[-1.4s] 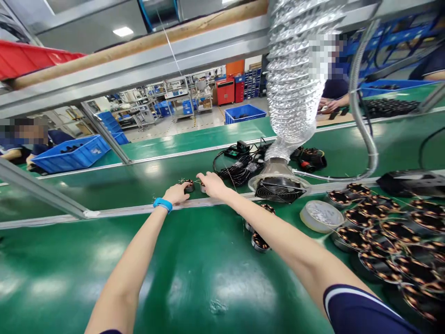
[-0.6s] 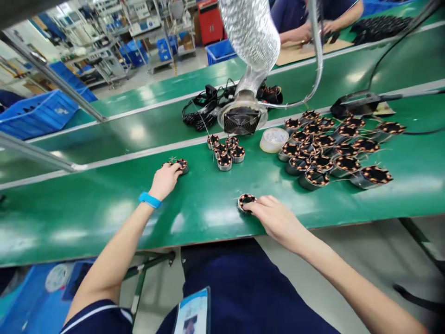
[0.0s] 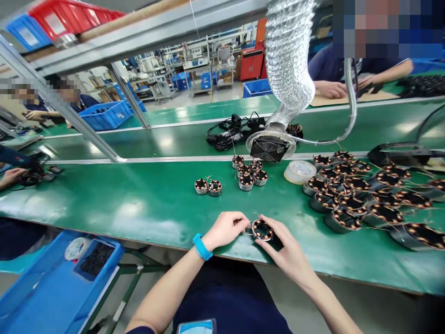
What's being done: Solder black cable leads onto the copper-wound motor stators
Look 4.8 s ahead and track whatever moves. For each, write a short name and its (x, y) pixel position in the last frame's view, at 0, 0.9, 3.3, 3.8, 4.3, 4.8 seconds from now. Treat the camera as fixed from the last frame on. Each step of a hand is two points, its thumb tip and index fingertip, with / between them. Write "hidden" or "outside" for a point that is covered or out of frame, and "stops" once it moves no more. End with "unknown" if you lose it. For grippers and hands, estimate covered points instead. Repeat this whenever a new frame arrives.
copper-wound motor stator: (262, 230) (254, 225) (257, 232) (253, 229) (249, 226) (245, 224)
small blue bin of black sleeves: hidden hidden (95, 262) (95, 262) (68, 270) (153, 211)
right hand: (257, 237)/(259, 216) (251, 232)/(252, 211) (247, 237)/(253, 223) unknown

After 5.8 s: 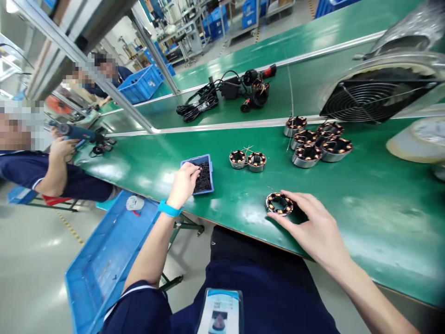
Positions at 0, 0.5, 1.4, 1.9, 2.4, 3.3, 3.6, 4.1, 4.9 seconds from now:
left hand: (199, 171)/(203, 173) (197, 171)/(200, 165) (260, 203)/(259, 201) (254, 187)/(250, 186) (257, 188)/(253, 188) (207, 173)/(207, 176) (207, 170)/(204, 174) (263, 181)/(266, 179) (274, 186)/(270, 187)

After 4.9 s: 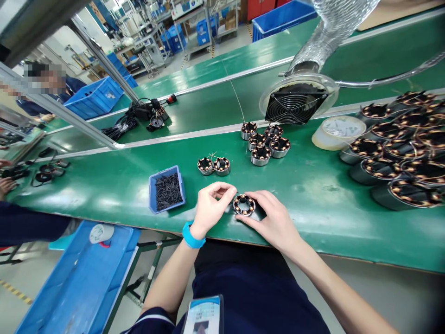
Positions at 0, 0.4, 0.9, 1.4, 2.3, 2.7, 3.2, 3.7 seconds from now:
copper-wound motor stator: (243, 206) (245, 205) (244, 206) (245, 206) (244, 206) (244, 206) (256, 203) (284, 162)
left hand: (236, 189)/(235, 190) (235, 188)/(231, 194) (230, 194)/(227, 202) (229, 199)/(228, 206) (238, 192)/(234, 198) (234, 204)/(230, 212) (233, 200)/(233, 210) (207, 180)/(210, 174)
right hand: (237, 216)/(243, 196) (238, 216)/(244, 196) (238, 215)/(243, 195) (239, 215)/(244, 195) (240, 214)/(241, 194) (241, 214)/(241, 195) (252, 209)/(253, 191) (281, 167)/(291, 150)

